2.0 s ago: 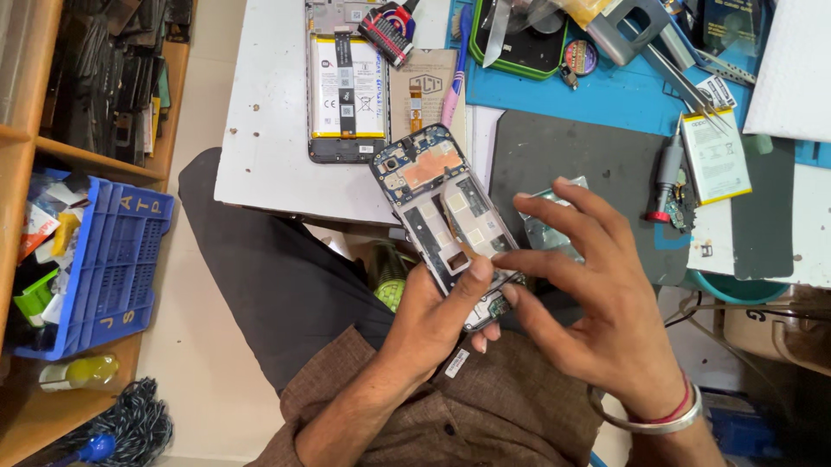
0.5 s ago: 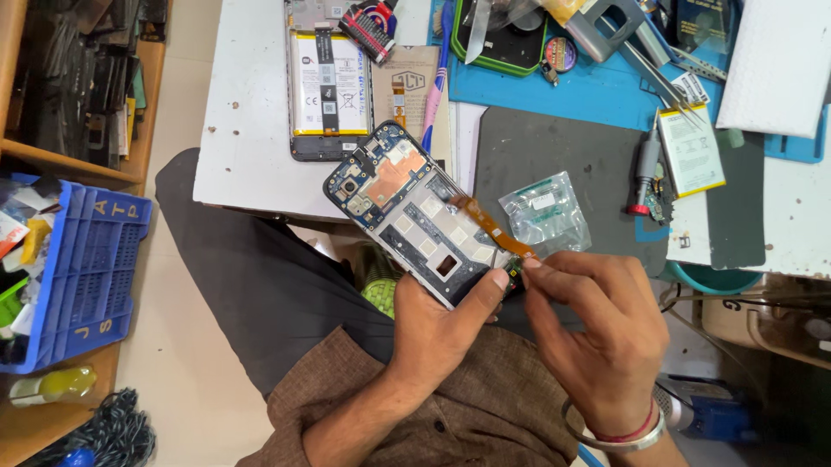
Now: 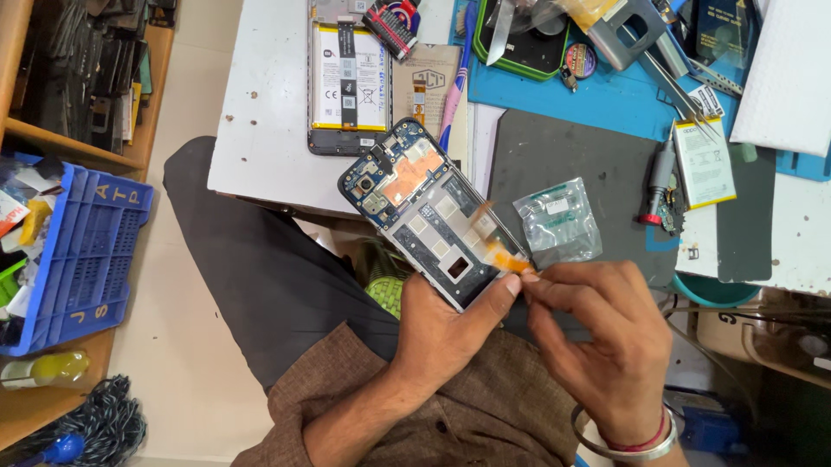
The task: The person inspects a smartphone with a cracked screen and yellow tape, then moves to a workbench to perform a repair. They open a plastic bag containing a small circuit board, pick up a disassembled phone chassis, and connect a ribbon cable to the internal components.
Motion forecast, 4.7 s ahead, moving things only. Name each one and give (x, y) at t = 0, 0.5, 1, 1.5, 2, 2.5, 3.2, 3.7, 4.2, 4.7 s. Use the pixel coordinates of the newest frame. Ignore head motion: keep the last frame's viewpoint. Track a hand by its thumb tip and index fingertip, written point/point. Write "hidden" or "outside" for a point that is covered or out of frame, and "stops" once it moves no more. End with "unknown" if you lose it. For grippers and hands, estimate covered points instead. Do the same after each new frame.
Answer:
opened phone chassis: (435, 217) (435, 218) (431, 218) (429, 218) (420, 220) (406, 248) (383, 280) (375, 289) (378, 294) (374, 309)
orange ribbon cable: (493, 246) (491, 245) (462, 248) (467, 242) (454, 239) (454, 270) (436, 326) (466, 362) (430, 325) (425, 328)
left hand: (511, 283)/(511, 267) (496, 279)/(504, 262) (492, 277)/(499, 274) (494, 278)/(505, 271) (482, 266)/(491, 262) (492, 294)/(485, 269) (491, 309)/(435, 245) (484, 317)/(428, 256) (490, 314)/(440, 247) (484, 323)/(437, 259)
right hand: (535, 300)/(536, 283) (534, 296)/(544, 280) (515, 296)/(517, 283) (515, 290)/(520, 271) (546, 292)/(557, 275) (516, 300)/(520, 267) (526, 301)/(535, 263) (519, 307)/(529, 274) stops

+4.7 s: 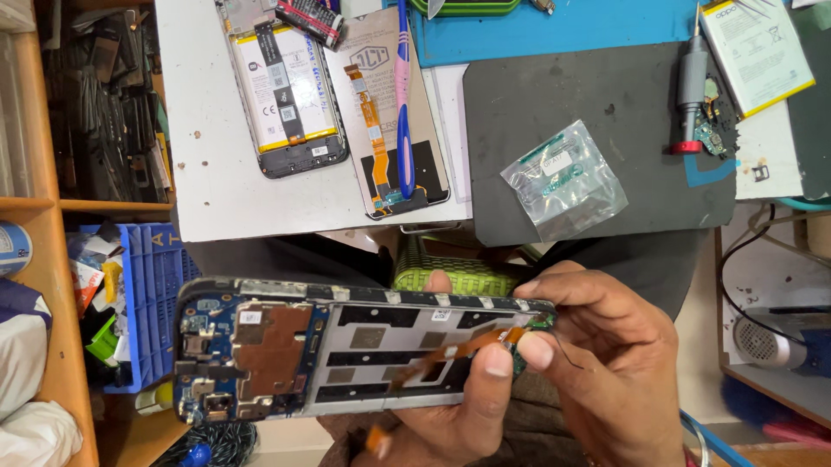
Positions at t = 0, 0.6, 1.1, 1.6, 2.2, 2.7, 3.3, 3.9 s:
opened phone chassis: (364, 350) (354, 368) (353, 364) (340, 379) (339, 387) (349, 335) (356, 423) (335, 406)
orange ribbon cable: (422, 367) (502, 351) (477, 351) (469, 352) (454, 389) (424, 377) (480, 418) (452, 416)
left hand: (489, 356)/(435, 284) (505, 364)/(446, 289) (513, 368)/(458, 294) (505, 360)/(452, 293) (494, 341)/(488, 310) (505, 351)/(447, 286) (516, 372)/(470, 312) (522, 364)/(510, 345)
right hand: (530, 344)/(532, 293) (525, 346)/(530, 311) (551, 349)/(540, 313) (524, 339)/(529, 303) (526, 343)/(528, 310) (536, 344)/(536, 300) (531, 343)/(535, 299) (527, 348)/(526, 306)

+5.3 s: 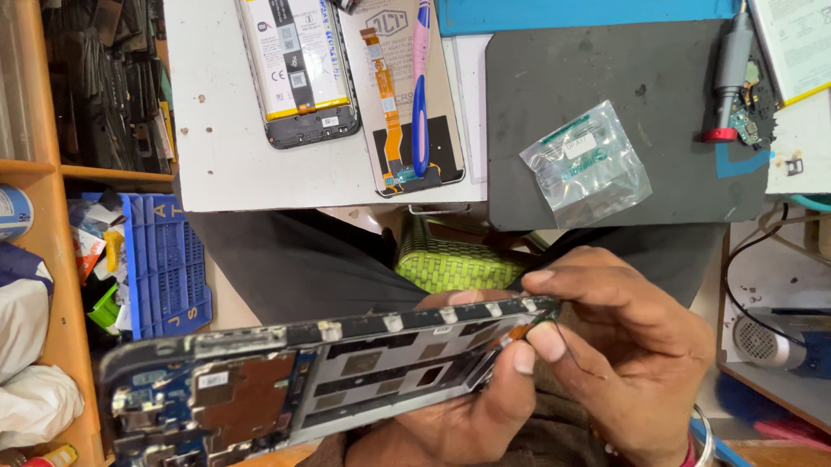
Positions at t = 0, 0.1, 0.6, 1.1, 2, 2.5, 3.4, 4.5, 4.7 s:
opened phone chassis: (335, 379) (331, 381) (365, 403) (469, 388) (384, 307) (432, 309) (504, 331) (518, 347) (514, 338)
orange ribbon cable: (474, 357) (456, 363) (486, 415) (457, 375) (411, 308) (435, 297) (519, 344) (497, 378) (519, 393)
left hand: (519, 355)/(503, 318) (523, 347)/(489, 300) (519, 348)/(486, 306) (520, 385)/(477, 322) (485, 317)/(451, 271) (550, 377)/(477, 277) (469, 313)/(460, 245) (471, 310)/(465, 237) (470, 309)/(466, 239)
right hand: (542, 333)/(548, 288) (539, 335)/(541, 288) (536, 332)/(539, 281) (542, 326)/(531, 280) (536, 298)/(549, 232) (566, 284)/(552, 273) (516, 329)/(538, 247) (510, 343)/(494, 307) (504, 378)/(481, 330)

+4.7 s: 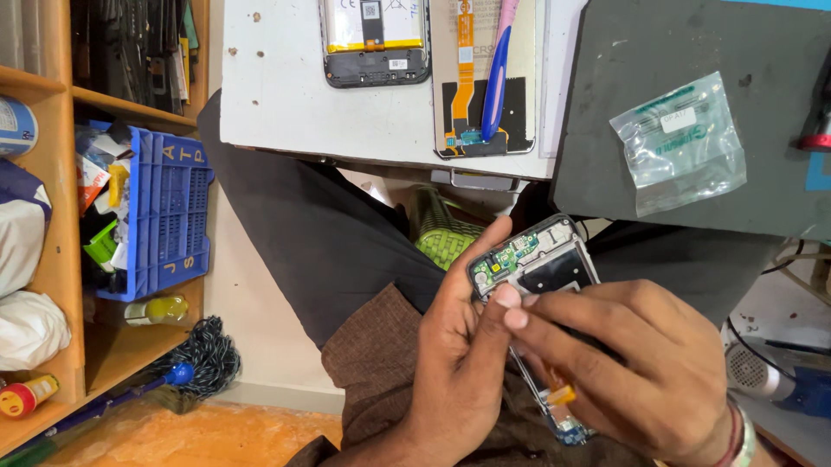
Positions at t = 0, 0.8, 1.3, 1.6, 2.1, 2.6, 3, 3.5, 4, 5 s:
opened phone chassis: (548, 324) (550, 331) (568, 342) (579, 355) (599, 368) (596, 374) (598, 378) (595, 384) stops
orange ribbon cable: (552, 376) (560, 352) (598, 389) (605, 399) (611, 344) (617, 301) (627, 321) (624, 267) (622, 275) (610, 276)
left hand: (509, 291)/(505, 224) (509, 299)/(519, 239) (526, 311)/(528, 237) (534, 319)/(535, 241) (560, 352)/(547, 237) (539, 330)/(543, 257) (533, 332)/(542, 270) (512, 316)/(539, 292) (508, 317)/(535, 299) (498, 314)/(536, 295)
right hand: (537, 361)/(525, 309) (570, 325)/(529, 280) (552, 335)/(582, 335) (563, 362)/(580, 327) (610, 289)/(626, 285) (577, 290)/(592, 281) (574, 316)/(583, 302) (572, 312)/(604, 268) (570, 318)/(609, 285) (569, 323)/(594, 281)

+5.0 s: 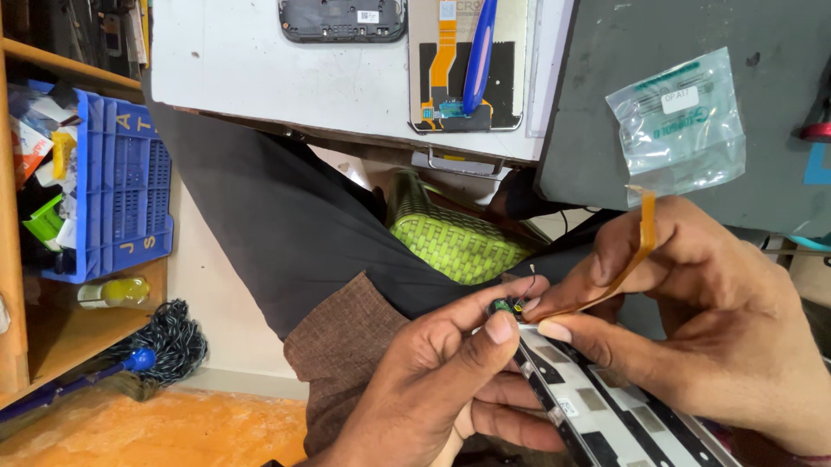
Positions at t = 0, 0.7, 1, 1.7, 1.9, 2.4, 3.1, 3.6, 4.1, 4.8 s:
opened phone chassis: (597, 396) (585, 391) (578, 393) (575, 381) (577, 384) (572, 394) (572, 418) stops
orange ribbon cable: (618, 279) (610, 291) (602, 324) (640, 394) (661, 409) (651, 369) (647, 336) (641, 349) (634, 321) (623, 321)
left hand: (498, 313)/(536, 292) (503, 319)/(524, 284) (514, 328)/(531, 289) (528, 366)/(501, 260) (532, 368)/(512, 261) (539, 368)/(529, 267) (521, 372)/(558, 334) (526, 371)/(560, 335) (523, 360)/(562, 327) (515, 354)/(551, 331)
right hand: (571, 326)/(600, 284) (582, 350)/(578, 287) (581, 372)/(568, 305) (621, 371)/(614, 297) (630, 378)/(645, 271) (579, 366)/(591, 301) (579, 375)/(627, 313) (584, 382)/(609, 295) (586, 373)/(627, 249) (581, 370)/(617, 238)

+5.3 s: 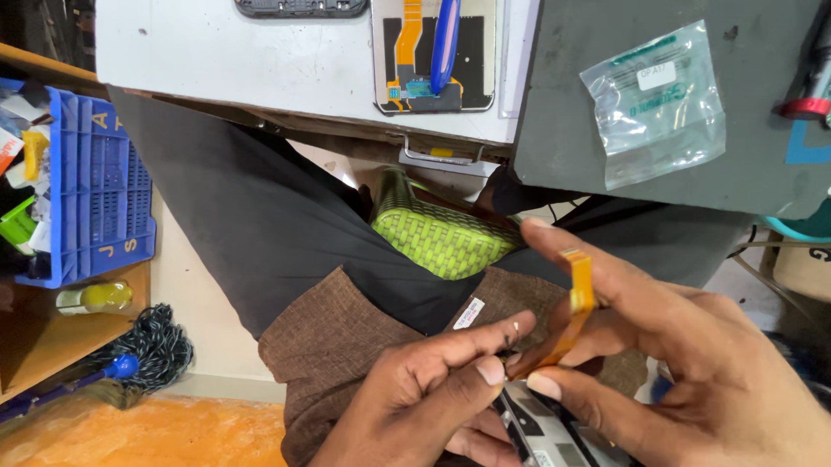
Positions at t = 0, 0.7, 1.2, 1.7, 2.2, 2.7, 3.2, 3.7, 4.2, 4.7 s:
opened phone chassis: (548, 423) (521, 360) (546, 384) (578, 396) (622, 396) (630, 393) (635, 395) (607, 394) (558, 379) (551, 369)
orange ribbon cable: (571, 327) (511, 407) (518, 427) hidden hidden hidden hidden hidden (516, 407) (517, 404)
left hand: (492, 362)/(524, 331) (473, 379)/(485, 293) (493, 393)/(518, 321) (515, 414)/(536, 341) (535, 418)/(549, 375) (548, 399)/(557, 378) (559, 390)/(553, 385) (525, 351)/(512, 323) (496, 383)/(520, 311) (488, 370)/(484, 360)
right hand: (561, 385)/(549, 234) (561, 409)/(533, 365) (580, 407)/(558, 364) (562, 405)/(569, 314) (635, 398)/(591, 336) (647, 384)/(575, 349) (622, 390)/(599, 333) (648, 362)/(628, 316) (568, 376)/(626, 309) (537, 359)/(599, 301)

